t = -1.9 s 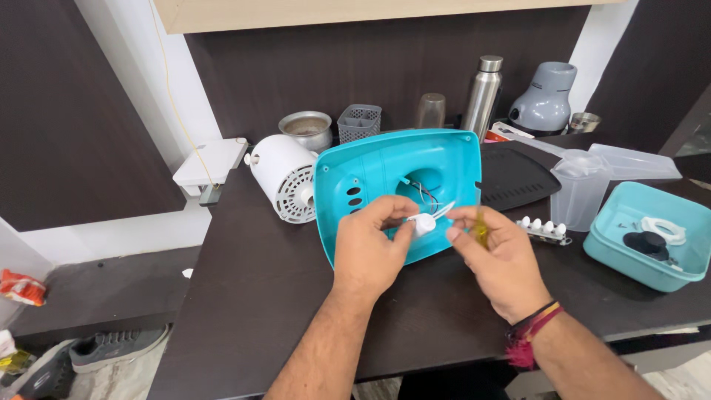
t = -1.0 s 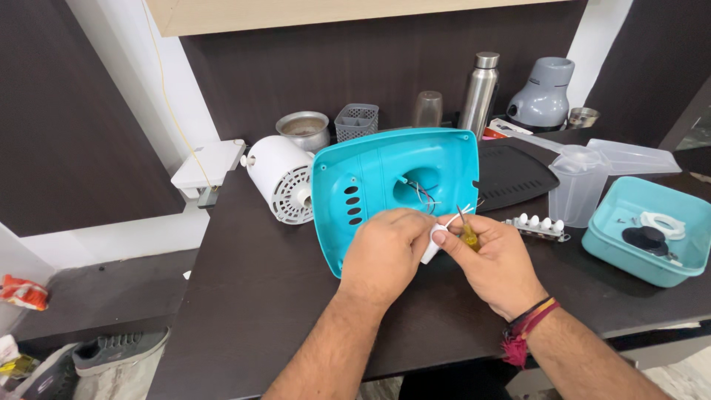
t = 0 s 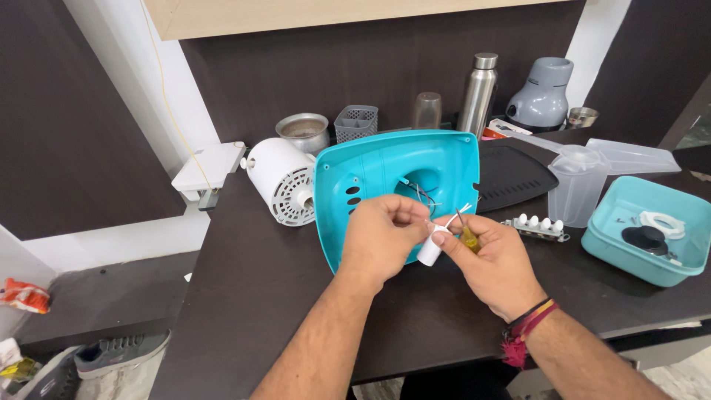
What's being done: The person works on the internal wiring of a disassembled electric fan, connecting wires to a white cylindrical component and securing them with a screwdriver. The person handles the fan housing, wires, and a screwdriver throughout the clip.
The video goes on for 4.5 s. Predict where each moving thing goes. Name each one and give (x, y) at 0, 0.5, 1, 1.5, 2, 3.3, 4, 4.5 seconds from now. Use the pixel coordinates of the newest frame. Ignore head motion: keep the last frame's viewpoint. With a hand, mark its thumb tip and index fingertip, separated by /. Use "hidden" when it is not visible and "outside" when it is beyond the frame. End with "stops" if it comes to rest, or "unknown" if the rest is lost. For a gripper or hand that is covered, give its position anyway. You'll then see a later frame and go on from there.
white cylindrical capacitor with wires: (432, 246) (431, 234) (437, 228) (429, 215) (441, 209) (450, 232) (460, 218) (432, 192)
yellow-handled screwdriver: (468, 234) (466, 237) (471, 234) (476, 231) (494, 236) (479, 229) (490, 218) (464, 190)
left hand: (428, 226)/(425, 214) (429, 231)/(421, 207) (430, 226)/(428, 206) (436, 230)/(426, 214) (435, 231)/(425, 209) (431, 238)/(430, 226) (418, 224)/(423, 211) (395, 188)/(398, 173)
right hand: (438, 236)/(430, 230) (433, 245)/(434, 229) (442, 238)/(436, 223) (450, 230)/(442, 228) (485, 214)/(457, 209) (444, 239)/(442, 219) (457, 219)/(454, 204) (432, 195)/(432, 184)

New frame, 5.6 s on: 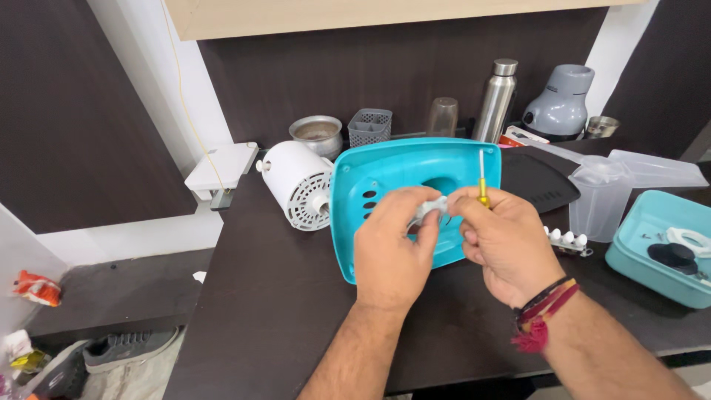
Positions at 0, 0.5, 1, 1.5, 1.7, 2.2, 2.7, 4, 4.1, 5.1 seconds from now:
white cylindrical capacitor with wires: (435, 207) (428, 203) (429, 199) (424, 198) (422, 198) (424, 200) (421, 198) stops
yellow-handled screwdriver: (483, 191) (501, 190) (484, 184) (458, 175) (451, 175) (444, 169) (426, 169) stops
left hand: (436, 212)/(432, 191) (422, 206)/(408, 194) (422, 200)/(406, 187) (420, 201)/(407, 182) (419, 197)/(404, 177) (418, 197)/(405, 181) (416, 195)/(406, 186) (411, 190)/(403, 185) (410, 192)/(401, 187) (340, 203)/(305, 175)
right hand: (455, 204)/(450, 207) (465, 202)/(464, 205) (451, 199)/(446, 194) (431, 193)/(427, 188) (429, 190)/(423, 188) (422, 189)/(421, 182) (414, 188)/(416, 192) (410, 180)/(407, 176) (411, 184)/(411, 185) (415, 183)/(417, 190)

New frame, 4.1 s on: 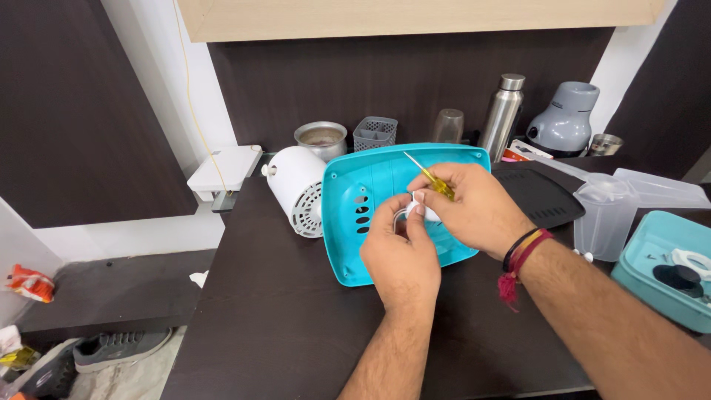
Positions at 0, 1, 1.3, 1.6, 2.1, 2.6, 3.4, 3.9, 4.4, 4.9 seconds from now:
white cylindrical capacitor with wires: (425, 212) (424, 210) (423, 213) (427, 226) (421, 233) (413, 232) (417, 231) stops
yellow-handled screwdriver: (433, 181) (438, 179) (441, 179) (442, 186) (445, 191) (450, 200) (466, 213) (472, 231) (471, 228) (455, 220)
teal fan base housing with white motor: (407, 209) (407, 209) (416, 215) (417, 224) stops
left hand: (418, 204)/(409, 199) (349, 212)/(316, 184) (343, 206)/(340, 168) (341, 212)/(348, 179) (412, 208)/(408, 162) (417, 207)/(413, 155) (410, 209)/(414, 158) (414, 208)/(414, 157) (413, 204)/(416, 157) (407, 198)/(419, 159)
right hand: (420, 196)/(419, 197) (423, 195)/(424, 202) (429, 196)/(429, 202) (431, 204)/(427, 208) (424, 203)/(416, 206) (423, 207)/(418, 213) (457, 231)/(440, 201) (461, 240)/(465, 220) (459, 233)/(466, 223) (457, 231)/(462, 218)

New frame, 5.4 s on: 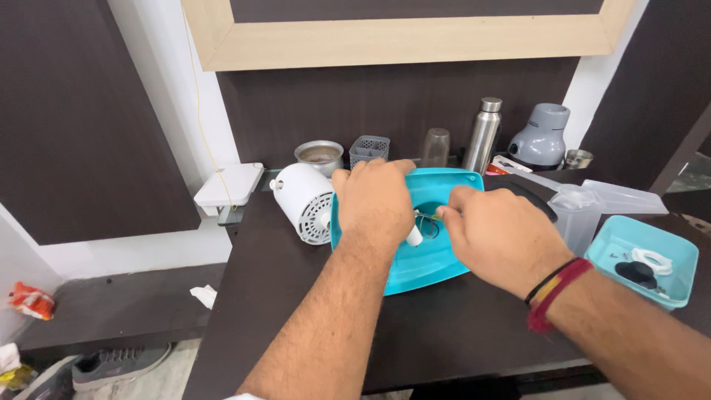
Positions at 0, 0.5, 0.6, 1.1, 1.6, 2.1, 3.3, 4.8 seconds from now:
left hand: (400, 201)/(412, 169) (397, 203)/(408, 171) (398, 207)/(408, 173) (394, 200)/(406, 172) (390, 197)/(404, 172) (388, 200)/(404, 172) (385, 218)/(395, 173) (415, 235)/(395, 173)
right hand: (449, 214)/(464, 220) (439, 218)/(455, 221) (438, 220)/(457, 213) (440, 219)/(457, 229) (437, 224)/(452, 238) (439, 224)/(445, 223) (436, 227)/(444, 225) (440, 229)/(455, 231)

